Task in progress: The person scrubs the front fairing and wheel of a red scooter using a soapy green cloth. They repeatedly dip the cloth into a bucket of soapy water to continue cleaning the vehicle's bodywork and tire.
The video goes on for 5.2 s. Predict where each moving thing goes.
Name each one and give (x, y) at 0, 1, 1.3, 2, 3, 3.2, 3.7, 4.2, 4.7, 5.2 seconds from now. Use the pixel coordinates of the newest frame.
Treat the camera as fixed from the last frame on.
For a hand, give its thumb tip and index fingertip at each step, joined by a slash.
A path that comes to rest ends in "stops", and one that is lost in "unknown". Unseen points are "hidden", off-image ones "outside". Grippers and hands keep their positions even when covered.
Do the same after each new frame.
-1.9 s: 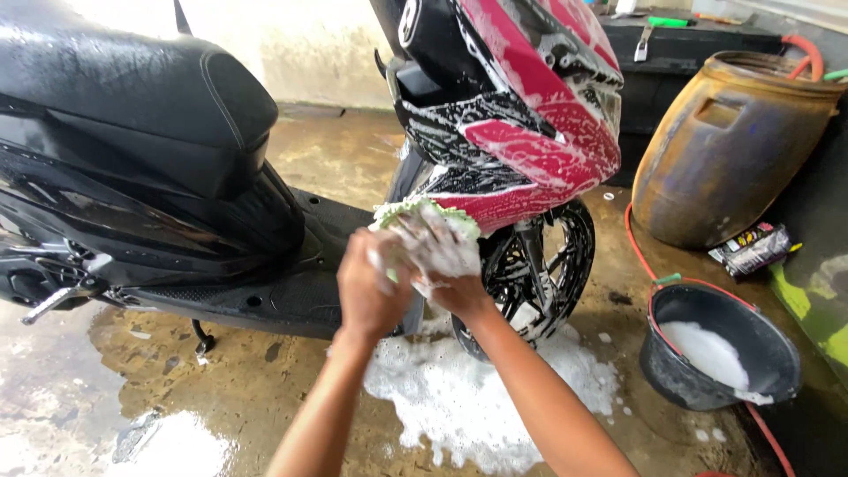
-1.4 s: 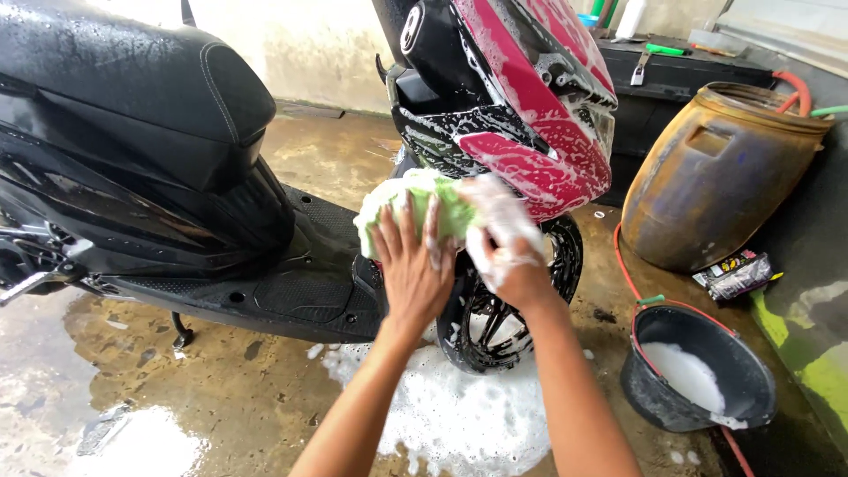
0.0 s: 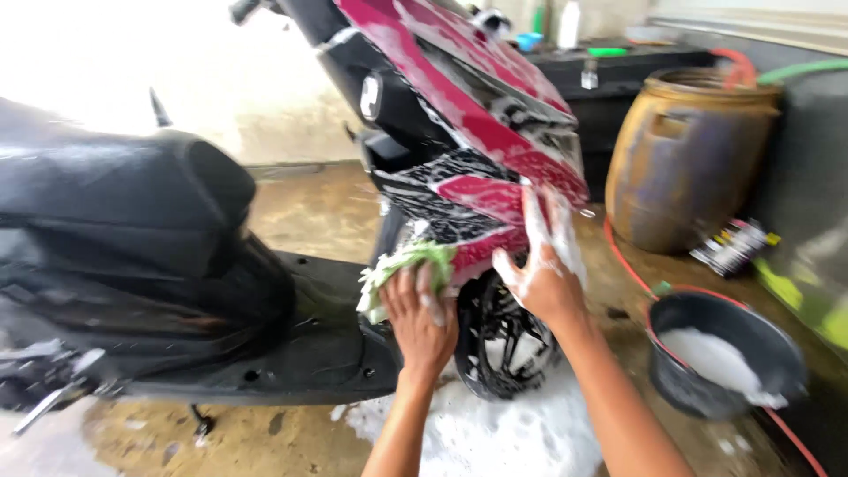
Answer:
green wash cloth: (405, 276) (416, 283) (412, 275) (387, 291) (402, 293) (399, 316) (407, 292) (407, 277) (408, 306) (413, 289)
left hand: (451, 288)/(427, 260) (466, 277)/(419, 256) (452, 270)/(408, 253) (419, 290)/(380, 286) (455, 297)/(418, 280) (450, 314)/(412, 304) (465, 298)/(425, 272) (465, 285)/(418, 253) (465, 309)/(423, 284) (469, 296)/(429, 267)
right hand: (500, 251)/(530, 183) (532, 273)/(524, 216) (536, 261)/(528, 212) (515, 256)/(525, 191) (545, 262)/(542, 212) (545, 256)/(542, 208) (546, 263)/(541, 212) stops

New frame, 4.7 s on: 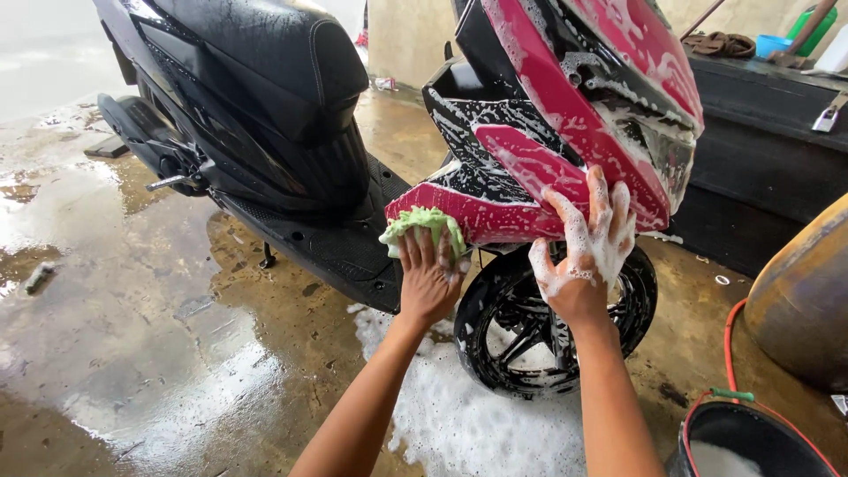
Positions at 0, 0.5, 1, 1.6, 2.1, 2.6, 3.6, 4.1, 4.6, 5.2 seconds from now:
green wash cloth: (423, 232) (431, 218) (425, 206) (426, 220) (426, 221) (426, 200) (461, 202) (405, 208) (477, 204) (408, 216)
left hand: (467, 261)/(445, 222) (472, 249)/(455, 210) (467, 237)/(452, 196) (469, 251)/(449, 213) (467, 252)/(451, 216) (475, 209)/(442, 179) (510, 237)/(491, 192) (426, 203)/(405, 180) (517, 253)/(514, 204) (439, 209)/(395, 193)

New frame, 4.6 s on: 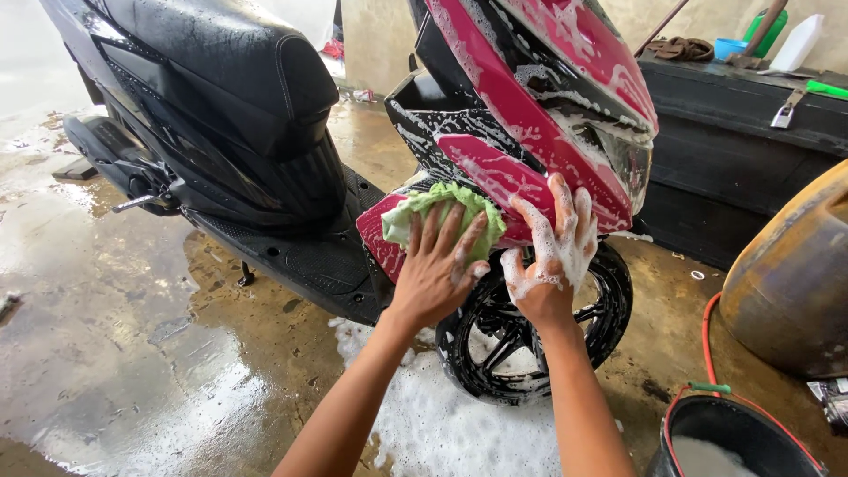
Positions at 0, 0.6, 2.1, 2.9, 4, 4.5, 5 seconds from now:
green wash cloth: (444, 217) (378, 232) (388, 232) (413, 219) (398, 217) (406, 227) (399, 230)
left hand: (485, 264)/(481, 215) (407, 223)/(363, 210) (425, 245)/(395, 215) (457, 244)/(445, 199) (439, 225)/(407, 190) (451, 254)/(440, 222) (444, 256)/(425, 218)

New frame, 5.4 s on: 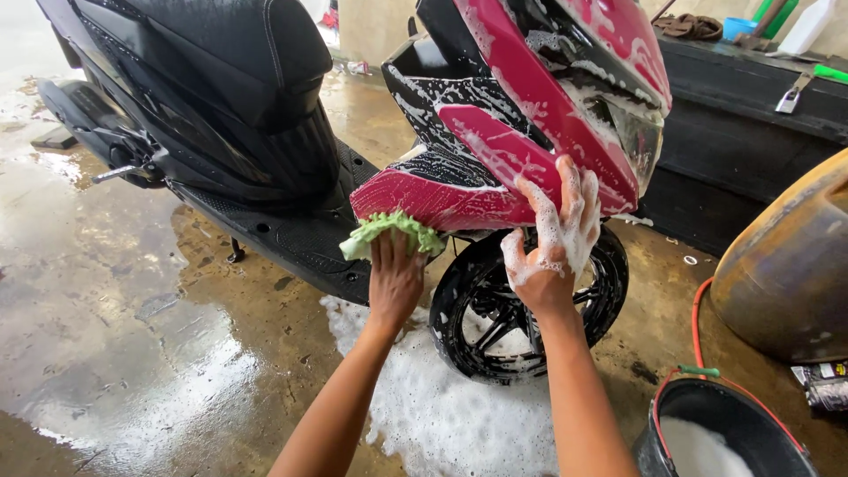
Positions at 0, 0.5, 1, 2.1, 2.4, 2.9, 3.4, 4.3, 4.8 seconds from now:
green wash cloth: (391, 237) (407, 233) (377, 257) (410, 236) (379, 258) (378, 226) (458, 200) (385, 202) (484, 201)
left hand: (429, 254)/(421, 236) (437, 256)/(447, 235) (407, 276)/(404, 256) (429, 259)/(447, 239) (408, 280)/(405, 256) (418, 243)/(402, 210) (494, 234)/(511, 197) (336, 211)/(323, 183) (402, 213)/(409, 182)
right hand: (517, 231)/(516, 182) (520, 233)/(520, 183) (520, 233)/(523, 184) (521, 231)/(524, 182) (520, 230)/(525, 182) (522, 228)/(529, 179) (524, 226)/(527, 192) (380, 232)/(360, 206) (482, 214)/(482, 183)

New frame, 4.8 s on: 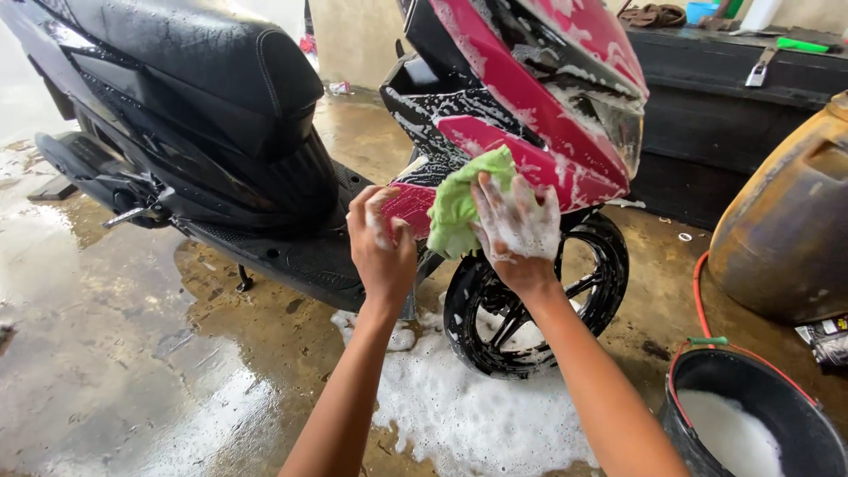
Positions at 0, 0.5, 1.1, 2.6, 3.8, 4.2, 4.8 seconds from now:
green wash cloth: (473, 200) (574, 197) (475, 127) (619, 163) (624, 175) (499, 176) (595, 152)
left hand: (396, 220)/(399, 190) (456, 241)/(445, 185) (458, 247)/(443, 197) (457, 247)/(448, 185) (453, 249)/(449, 185) (449, 246)/(442, 188) (446, 254)/(447, 189)
right hand: (473, 213)/(470, 183) (564, 211)/(580, 172) (449, 160)/(438, 111) (598, 152)/(616, 115) (593, 159)/(631, 118) (455, 218)/(461, 163) (574, 157)/(595, 124)

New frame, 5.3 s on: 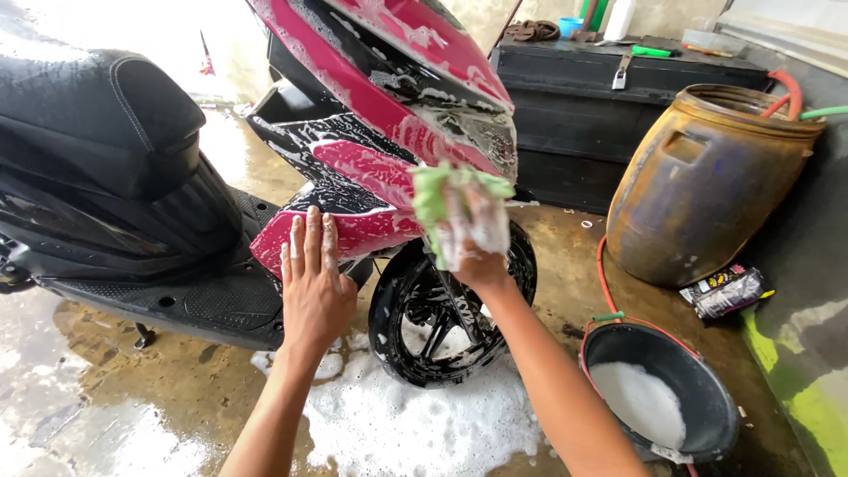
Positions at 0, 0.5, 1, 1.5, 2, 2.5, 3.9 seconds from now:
green wash cloth: (458, 204) (428, 173) (470, 198) (402, 192) (294, 138) (357, 203) (397, 238)
left hand: (339, 280)/(328, 216) (343, 276)/(332, 213) (341, 278)/(337, 215) (334, 278)/(332, 217) (299, 273)/(250, 227) (294, 288)/(258, 233) (290, 294)/(270, 252)
right hand: (435, 218)/(433, 192) (422, 164)/(402, 154) (434, 200)/(449, 164) (385, 209)/(381, 177) (301, 177)/(289, 151) (355, 234)/(334, 200) (362, 257)/(371, 224)

